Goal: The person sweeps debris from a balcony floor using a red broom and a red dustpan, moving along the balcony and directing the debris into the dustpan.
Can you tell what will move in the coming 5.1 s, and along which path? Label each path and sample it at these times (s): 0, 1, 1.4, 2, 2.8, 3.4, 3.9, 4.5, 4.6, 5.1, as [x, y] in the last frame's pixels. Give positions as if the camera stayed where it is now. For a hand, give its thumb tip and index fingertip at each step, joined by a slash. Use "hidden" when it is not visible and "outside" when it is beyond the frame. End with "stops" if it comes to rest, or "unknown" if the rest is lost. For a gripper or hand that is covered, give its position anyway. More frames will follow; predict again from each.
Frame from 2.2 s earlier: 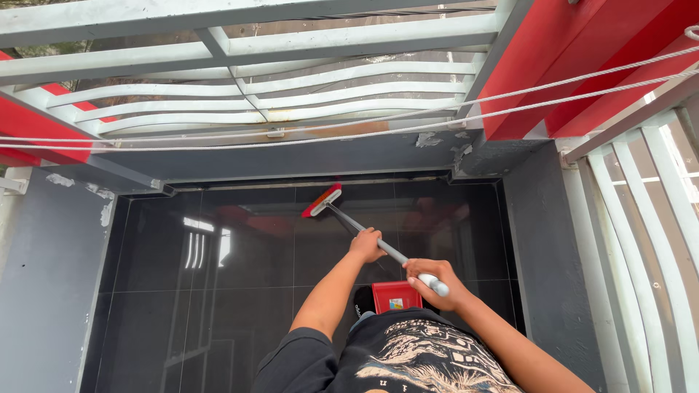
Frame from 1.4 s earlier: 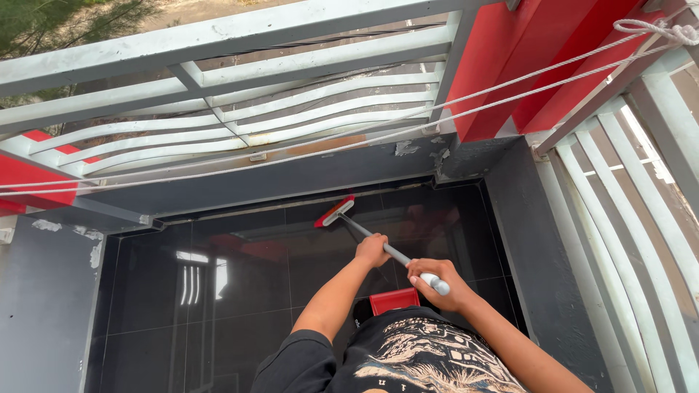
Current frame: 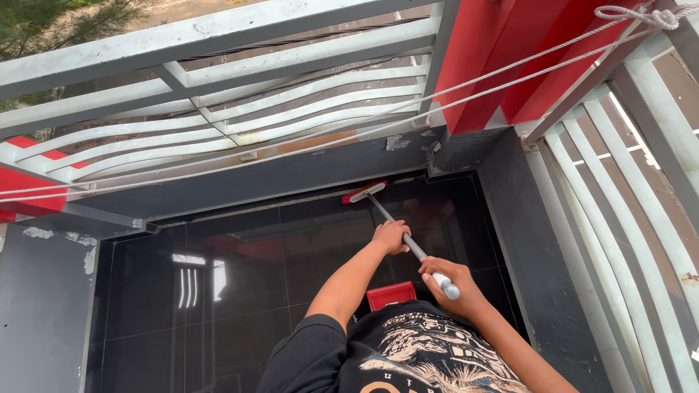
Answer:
red broom with gray handle: [408, 240] [424, 247] [445, 263] [452, 266] [471, 266] [474, 255] [485, 267] [489, 282] [496, 275] [495, 281]
left hand: [406, 250]/[409, 233] [426, 255]/[424, 244] [440, 269]/[439, 263] [456, 277]/[445, 269] [473, 273]/[460, 268] [478, 265]/[468, 255] [482, 270]/[474, 266] [489, 285]/[481, 277] [494, 276]/[485, 271] [485, 286]/[491, 271]
right hand: [424, 276]/[426, 276] [433, 282]/[434, 282] [463, 299]/[465, 302] [464, 298]/[467, 298] [480, 296]/[480, 296] [479, 280]/[479, 280] [487, 301]/[487, 299] [489, 312]/[490, 307] [497, 306]/[498, 303] [497, 308]/[497, 306]

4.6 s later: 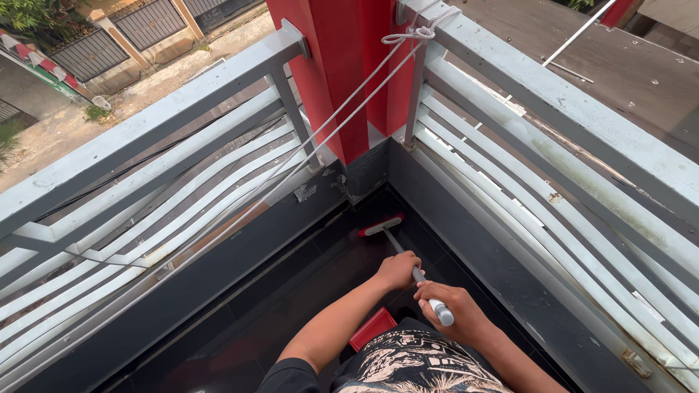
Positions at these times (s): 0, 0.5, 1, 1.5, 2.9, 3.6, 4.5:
red broom with gray handle: [417, 274] [424, 278] [412, 258] [390, 275] [353, 278] [359, 292] [356, 298]
left hand: [423, 273]/[415, 272] [424, 285]/[423, 269] [413, 269]/[413, 256] [417, 324]/[414, 303] [366, 323]/[356, 331] [353, 316]/[346, 326] [347, 321]/[340, 332]
right hand: [420, 305]/[420, 301] [428, 304]/[428, 302] [417, 300]/[422, 261] [392, 291]/[391, 263] [356, 300]/[355, 292] [359, 294]/[360, 288] [356, 301]/[356, 297]

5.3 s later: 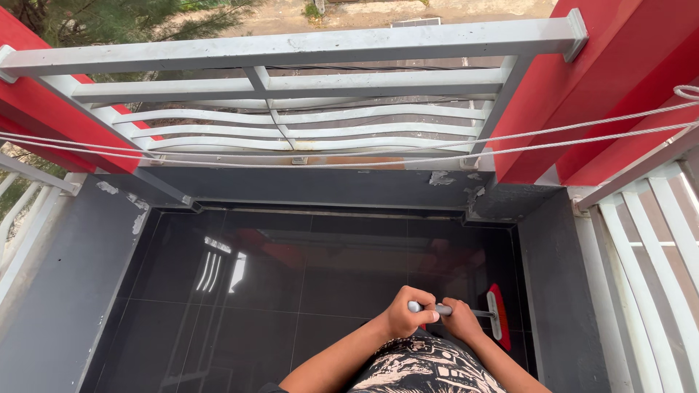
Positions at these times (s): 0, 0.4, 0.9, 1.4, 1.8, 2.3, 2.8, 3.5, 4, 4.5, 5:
red broom with gray handle: [446, 310] [442, 290] [433, 307] [427, 298] [414, 291] [424, 273] [415, 295] [412, 299] [435, 301] [438, 297] [445, 335]
left hand: [435, 315]/[423, 319] [442, 319]/[426, 322] [422, 317]/[409, 320] [421, 316]/[407, 321] [415, 309]/[403, 318] [442, 329]/[421, 328] [464, 332]/[454, 342] [462, 327]/[447, 339] [424, 297]/[429, 266] [446, 303]/[434, 303] [445, 349]/[440, 347]
right hand: [441, 310]/[446, 313] [425, 311]/[429, 304] [424, 310]/[432, 311] [421, 304]/[424, 300] [407, 304]/[411, 295] [420, 299]/[418, 288] [404, 307]/[408, 304] [404, 306]/[414, 311] [421, 301]/[424, 299] [463, 337]/[462, 333] [487, 364]/[503, 390]

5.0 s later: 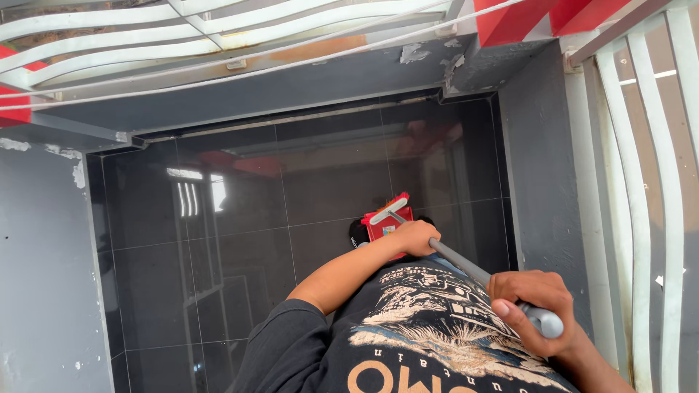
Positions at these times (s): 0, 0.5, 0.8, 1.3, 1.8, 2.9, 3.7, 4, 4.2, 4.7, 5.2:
red broom with gray handle: [439, 247] [385, 187] [427, 213] [420, 236] [344, 230] [433, 232] [445, 234] [450, 250] [441, 233] [420, 231] [377, 236]
red dustpan: [386, 229] [386, 229] [386, 229] [386, 229] [386, 229] [386, 229] [386, 229] [386, 229] [386, 229] [365, 262] [336, 275]
left hand: [437, 248]/[431, 246] [387, 194]/[383, 178] [426, 219]/[419, 210] [420, 235]/[417, 232] [349, 222]/[343, 225] [436, 231]/[426, 229] [439, 234]/[435, 228] [447, 257]/[442, 250] [436, 246]/[427, 217] [428, 279]/[413, 268] [368, 276]/[369, 272]
right hand: [497, 299]/[514, 320] [417, 246]/[428, 251] [481, 261]/[492, 276] [497, 308]/[511, 328] [387, 250]/[398, 253] [487, 278]/[483, 285] [502, 278]/[500, 292] [498, 321]/[510, 316] [464, 263]/[469, 258] [433, 237]/[438, 236] [382, 235]/[380, 233]

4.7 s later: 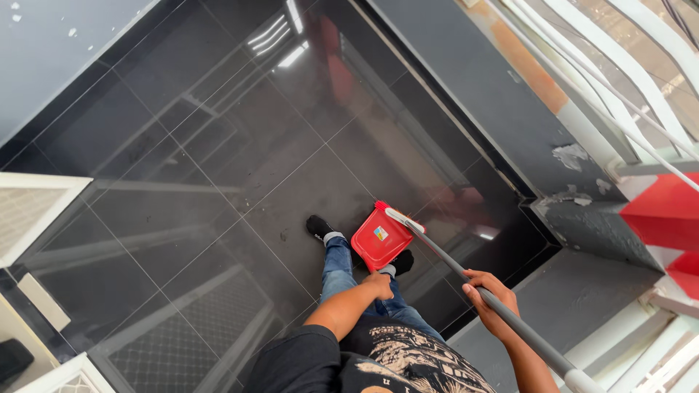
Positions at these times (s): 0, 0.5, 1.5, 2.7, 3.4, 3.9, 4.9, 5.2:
red broom with gray handle: [459, 271] [434, 237] [286, 58] outside outside outside outside outside
red dustpan: [380, 237] [361, 222] [256, 92] [233, 70] [242, 82] [250, 84] stops
left hand: [394, 298]/[390, 278] [360, 246]/[363, 244] [213, 94]/[222, 94] [157, 32]/[163, 34] [153, 25]/[162, 28] outside outside outside
right hand: [465, 286]/[467, 290] [442, 241]/[439, 238] [288, 43]/[295, 57] outside outside outside outside outside

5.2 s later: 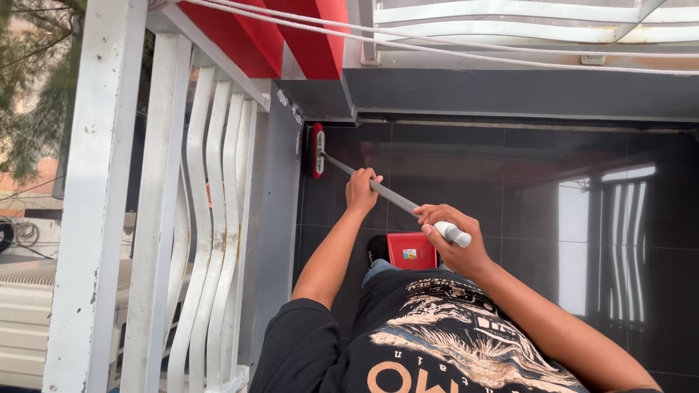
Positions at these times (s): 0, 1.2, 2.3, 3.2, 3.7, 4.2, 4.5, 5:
red broom with gray handle: [382, 190] [416, 196] [456, 212] [482, 240] [500, 221] [528, 266] [529, 217] [530, 269]
left hand: [381, 176]/[372, 180] [404, 197]/[408, 190] [448, 213]/[445, 209] [473, 244]/[463, 236] [488, 223]/[489, 215] [503, 265]/[496, 257] [503, 220]/[503, 213] [505, 265]/[503, 261]
right hand: [422, 232]/[423, 227] [456, 241]/[457, 230] [497, 255]/[497, 244] [514, 289]/[521, 298] [523, 267]/[528, 269] [584, 330]/[582, 334] [581, 267]/[576, 260] [574, 328]/[577, 330]

